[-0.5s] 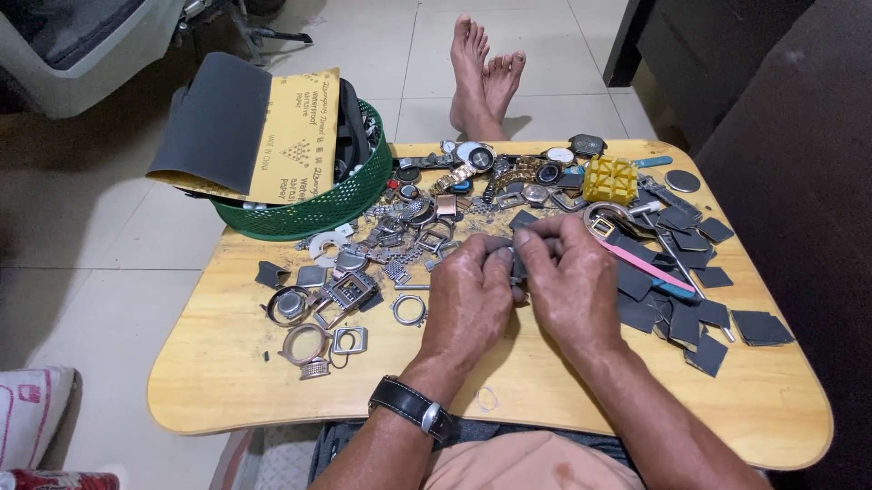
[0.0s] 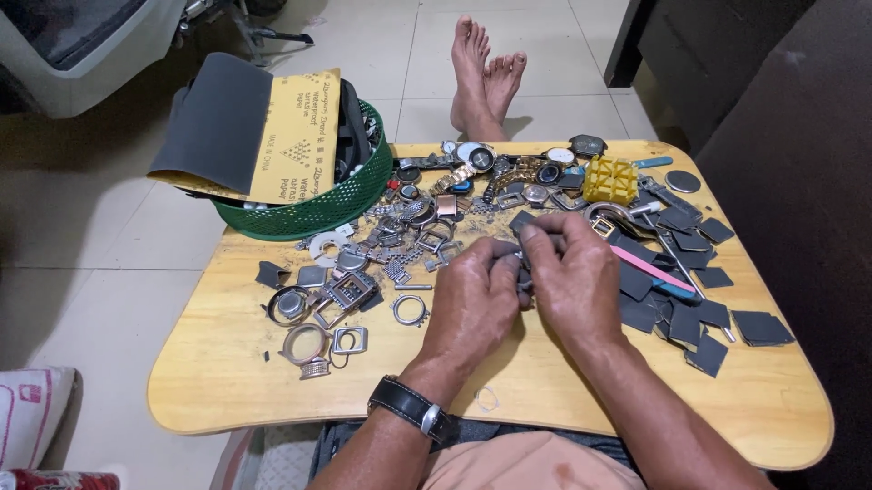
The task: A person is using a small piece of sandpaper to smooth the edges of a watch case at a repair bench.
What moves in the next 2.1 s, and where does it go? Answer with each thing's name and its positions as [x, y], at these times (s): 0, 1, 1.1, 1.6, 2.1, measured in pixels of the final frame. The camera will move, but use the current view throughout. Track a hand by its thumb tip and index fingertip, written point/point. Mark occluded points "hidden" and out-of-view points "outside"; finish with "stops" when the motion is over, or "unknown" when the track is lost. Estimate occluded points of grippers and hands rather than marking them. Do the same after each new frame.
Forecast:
left hand: [509, 264]/[523, 258] [499, 259]/[499, 231] [495, 256]/[491, 229] stops

